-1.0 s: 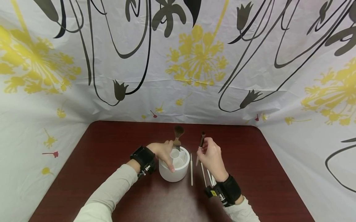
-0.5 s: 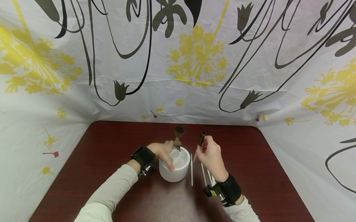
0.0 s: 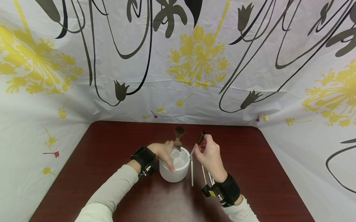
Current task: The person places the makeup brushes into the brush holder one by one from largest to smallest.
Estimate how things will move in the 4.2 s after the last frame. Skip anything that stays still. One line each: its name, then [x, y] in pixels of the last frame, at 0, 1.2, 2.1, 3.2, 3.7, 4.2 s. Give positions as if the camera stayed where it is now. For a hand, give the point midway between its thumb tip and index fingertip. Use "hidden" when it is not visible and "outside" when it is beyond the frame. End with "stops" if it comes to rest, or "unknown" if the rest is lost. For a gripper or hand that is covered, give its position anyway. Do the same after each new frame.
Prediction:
makeup brush with dark head: [196, 146] [192, 146] [188, 149] [186, 150] [185, 151] [181, 151]
right hand: [201, 143] [196, 146] [190, 151] [189, 153] [188, 153] [192, 152]

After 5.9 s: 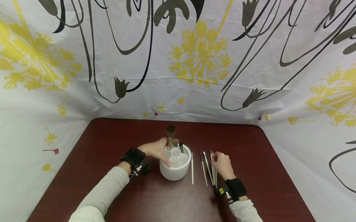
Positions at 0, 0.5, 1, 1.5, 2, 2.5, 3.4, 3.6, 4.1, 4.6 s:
white makeup brush with pale blue head: [209, 168] [209, 168] [208, 166] [208, 165] [208, 165] [208, 164] [209, 157] [208, 157] [208, 155] [207, 150]
right hand: [215, 160] [209, 163] [210, 166] [210, 166] [210, 166] [210, 163] [211, 156] [210, 156] [210, 154] [210, 151]

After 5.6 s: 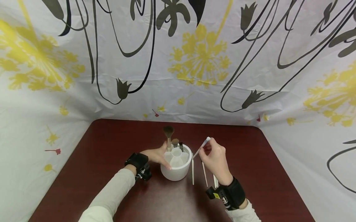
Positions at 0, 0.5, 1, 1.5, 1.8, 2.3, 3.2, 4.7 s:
white makeup brush with pale blue head: [200, 148] [195, 146] [193, 146] [191, 146] [191, 146] [189, 148] [186, 150] [186, 160]
right hand: [205, 147] [199, 147] [197, 146] [194, 146] [194, 146] [192, 148] [188, 154] [201, 156]

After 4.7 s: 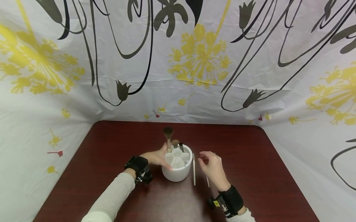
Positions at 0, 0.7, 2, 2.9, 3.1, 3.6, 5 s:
white makeup brush with angled brown tip: [216, 169] [216, 169] [216, 169] [216, 170] [216, 169] [215, 167] [213, 160]
right hand: [201, 157] [217, 158] [219, 165] [219, 166] [218, 167] [218, 168] [216, 161]

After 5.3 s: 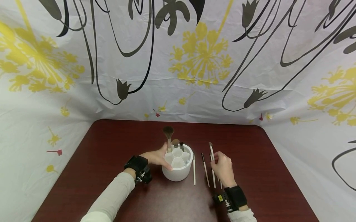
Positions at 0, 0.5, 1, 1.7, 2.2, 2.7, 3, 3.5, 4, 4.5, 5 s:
white makeup brush with angled brown tip: [214, 158] [212, 155] [211, 154] [208, 151] [204, 150] [199, 148] [197, 148] [193, 147] [190, 148] [188, 150] [188, 151]
right hand: [216, 160] [215, 156] [213, 155] [211, 153] [207, 151] [201, 150] [198, 149] [196, 149] [193, 151] [191, 152] [191, 154]

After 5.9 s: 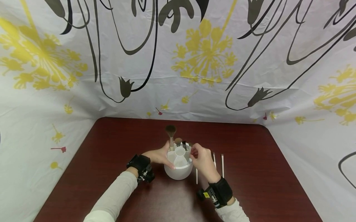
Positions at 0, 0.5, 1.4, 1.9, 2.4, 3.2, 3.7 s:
right hand: [192, 154] [192, 154] [206, 150] [215, 151] [222, 154] [221, 160] [217, 166]

